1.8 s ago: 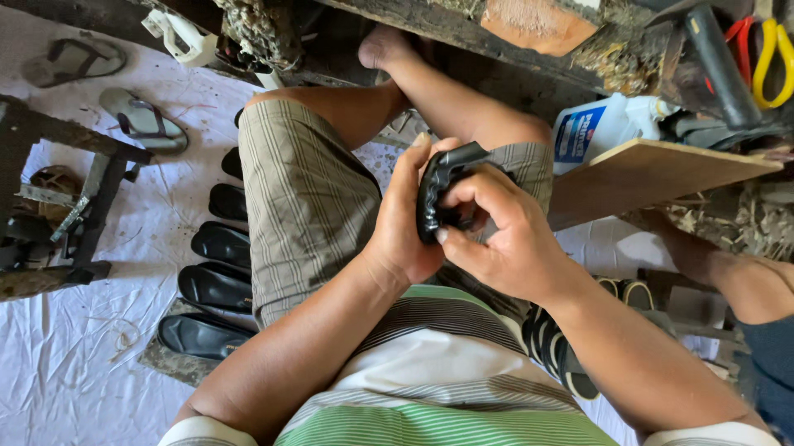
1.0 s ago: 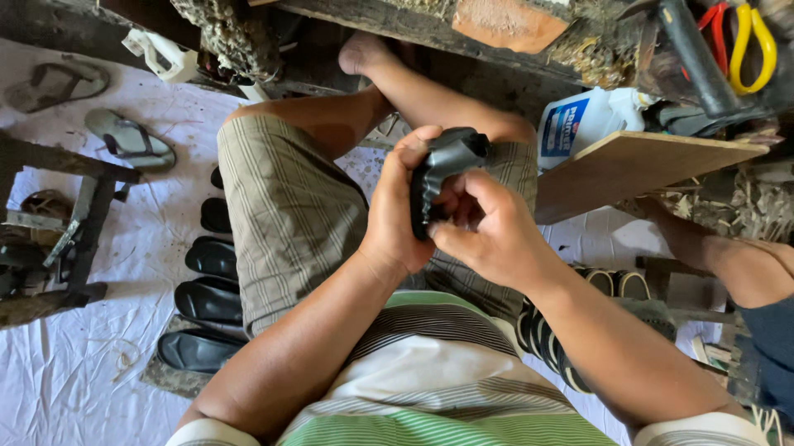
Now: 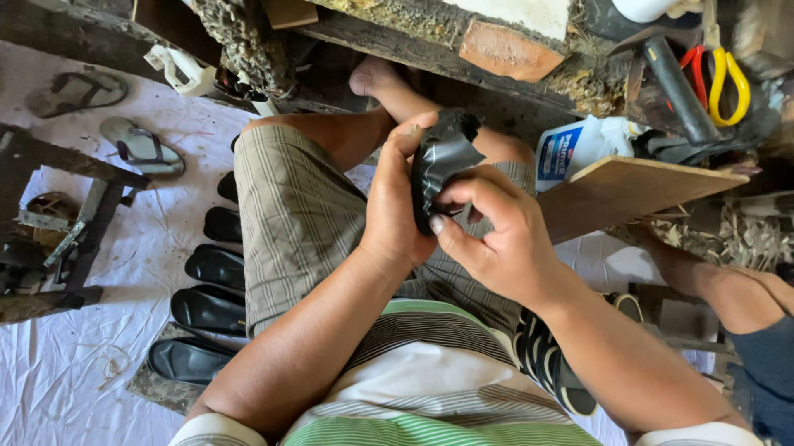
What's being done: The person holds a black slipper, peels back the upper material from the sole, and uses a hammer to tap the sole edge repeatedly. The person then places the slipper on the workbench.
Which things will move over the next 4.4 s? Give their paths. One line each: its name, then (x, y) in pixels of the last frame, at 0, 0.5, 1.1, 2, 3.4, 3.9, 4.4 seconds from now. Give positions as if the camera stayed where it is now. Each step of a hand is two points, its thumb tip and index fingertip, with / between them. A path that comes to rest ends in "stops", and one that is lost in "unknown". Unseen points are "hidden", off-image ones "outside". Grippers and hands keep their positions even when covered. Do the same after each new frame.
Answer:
black perforated slipper sole: (442, 167) (443, 173) (434, 170) (421, 168) (429, 154) (430, 142) (431, 119)
left hand: (416, 128)/(428, 114) (420, 135)/(428, 120) (418, 139)/(417, 107) (406, 128)/(436, 165) (422, 140)/(426, 133) (421, 138)/(424, 110) (427, 152)/(418, 99)
right hand: (436, 217)/(445, 201) (447, 218)/(444, 216) (440, 216)/(441, 210) (433, 240)/(435, 228) (434, 230)/(443, 216) (432, 241)/(442, 221) (441, 240)/(448, 232)

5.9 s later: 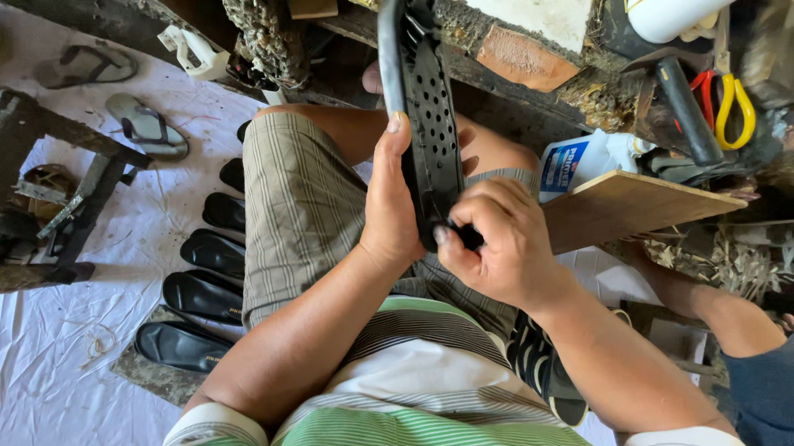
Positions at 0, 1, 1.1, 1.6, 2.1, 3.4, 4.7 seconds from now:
black perforated slipper sole: (426, 121) (438, 111) (443, 117) (442, 137) (315, 191) (288, 206) (300, 230)
black-handled hammer: (684, 100) (684, 100) (684, 100) (684, 100) (677, 88) (374, 186) (343, 172)
left hand: (392, 110)/(451, 109) (417, 153)/(433, 102) (425, 154)/(446, 103) (386, 113)/(446, 112) (261, 162)/(301, 158) (255, 142)/(300, 156) (296, 156)/(313, 152)
right hand: (439, 223)/(454, 222) (441, 224)/(446, 227) (443, 227)/(450, 220) (520, 179)/(520, 164) (676, 131)/(675, 127) (360, 211)/(385, 213) (357, 193)/(374, 189)

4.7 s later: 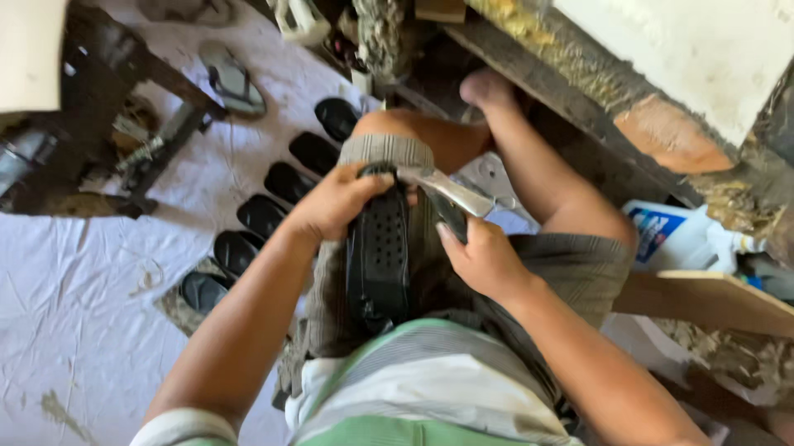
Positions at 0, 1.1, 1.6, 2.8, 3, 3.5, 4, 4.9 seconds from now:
black perforated slipper sole: (380, 245) (379, 250) (373, 245) (385, 233) (391, 227) (447, 252) (377, 195) (383, 211)
black-handled hammer: (447, 208) (421, 190) (405, 227) (411, 292) (410, 286) (555, 183) (474, 187) (385, 231)
left hand: (397, 172)/(411, 168) (406, 185)/(409, 167) (310, 138)/(400, 158) (315, 121)/(400, 143) (323, 122)/(407, 147) (400, 192)/(466, 217) (334, 213)/(328, 195) (360, 225)/(354, 203)
right hand: (447, 224)/(463, 223) (416, 204)/(436, 189) (404, 242)/(416, 230) (418, 275)/(434, 265) (423, 265)/(434, 258) (497, 185)/(508, 176) (449, 200)/(457, 195) (402, 233)/(416, 211)

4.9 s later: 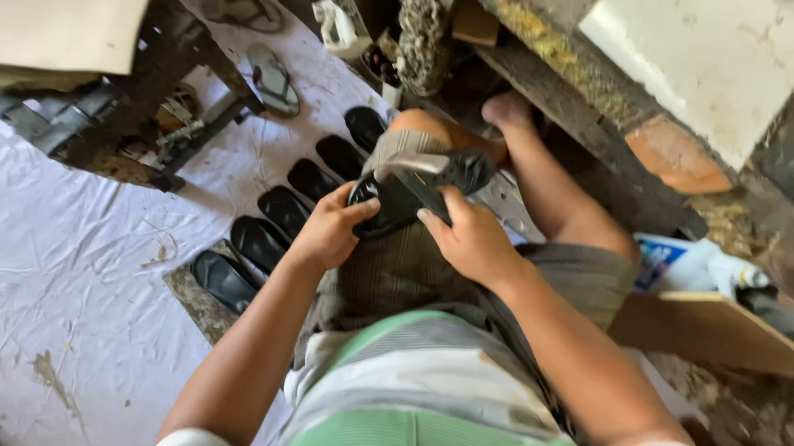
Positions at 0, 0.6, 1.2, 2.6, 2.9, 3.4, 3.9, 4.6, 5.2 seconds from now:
black perforated slipper sole: (409, 196) (394, 228) (401, 231) (404, 232) (406, 236) (413, 237) (410, 231) (387, 233) (389, 217)
black-handled hammer: (422, 186) (499, 197) (513, 217) (438, 174) (436, 189) (432, 235) (435, 272) (507, 248) (457, 227)
left hand: (386, 205)/(383, 186) (407, 151)/(410, 150) (412, 170)/(422, 151) (355, 123)/(428, 141) (349, 114)/(435, 136) (352, 117)/(434, 138) (363, 131)/(435, 154) (341, 250)/(344, 206) (360, 242)/(364, 225)
right hand: (426, 214)/(441, 197) (482, 229)/(490, 227) (469, 204)/(478, 202) (428, 200)/(445, 179) (436, 212)/(454, 202) (432, 245)/(447, 227) (432, 292)/(440, 276) (490, 273)/(491, 265) (464, 260)/(473, 250)

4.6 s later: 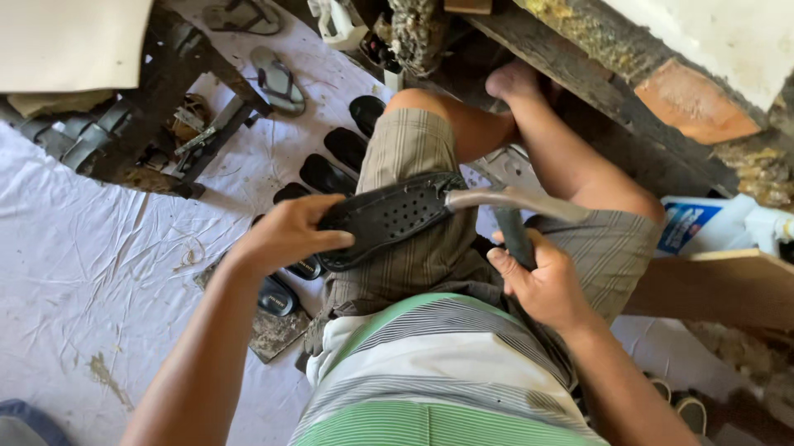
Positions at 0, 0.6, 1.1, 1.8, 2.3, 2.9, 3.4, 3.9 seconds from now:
black perforated slipper sole: (388, 219) (386, 202) (386, 202) (404, 187) (404, 177) (397, 166) (387, 170) (408, 170)
black-handled hammer: (510, 223) (453, 205) (486, 186) (456, 192) (485, 168) (488, 159) (490, 165) (537, 168)
left hand: (343, 239)/(344, 196) (361, 230)/(362, 212) (343, 229)/(345, 214) (407, 213)/(398, 163) (399, 196)/(380, 180) (393, 193)/(372, 182) (390, 195)/(371, 182) (440, 208)/(423, 106)
right hand: (494, 250)/(495, 242) (463, 238)/(472, 227) (483, 219)/(500, 207) (460, 223)/(470, 197) (474, 199)/(490, 178) (480, 190)/(483, 173) (476, 189)/(478, 221) (514, 221)/(501, 210)

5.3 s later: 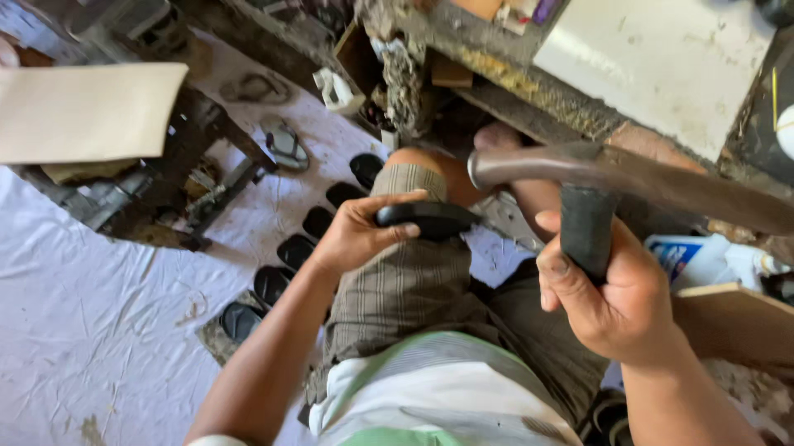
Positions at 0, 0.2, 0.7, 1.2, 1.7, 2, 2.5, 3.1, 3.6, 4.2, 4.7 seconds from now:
black perforated slipper sole: (427, 219) (416, 221) (445, 228) (446, 233) (402, 210) (396, 219) (387, 215) (399, 210) (389, 217) (398, 205) (571, 170)
black-handled hammer: (588, 208) (542, 238) (431, 239) (435, 252) (419, 243) (426, 228) (450, 219) (433, 217) (490, 212) (735, 150) outside
left hand: (415, 225)/(419, 189) (403, 235)/(403, 204) (396, 247)/(399, 218) (377, 261)/(375, 233) (341, 254)/(342, 228) (341, 256)/(343, 228) (345, 215)/(347, 209) (348, 216)/(329, 200) (347, 227)/(326, 208) (339, 228)/(345, 209) (495, 236)/(507, 195)
right hand: (554, 259)/(546, 233) (489, 275)/(497, 248) (450, 262)/(460, 255) (446, 277)/(471, 267) (434, 263)/(452, 250) (441, 246)/(451, 228) (440, 246)/(456, 225) (444, 231)/(466, 225) (459, 237)/(475, 223) (683, 180)/(707, 168) (582, 284)/(613, 196)

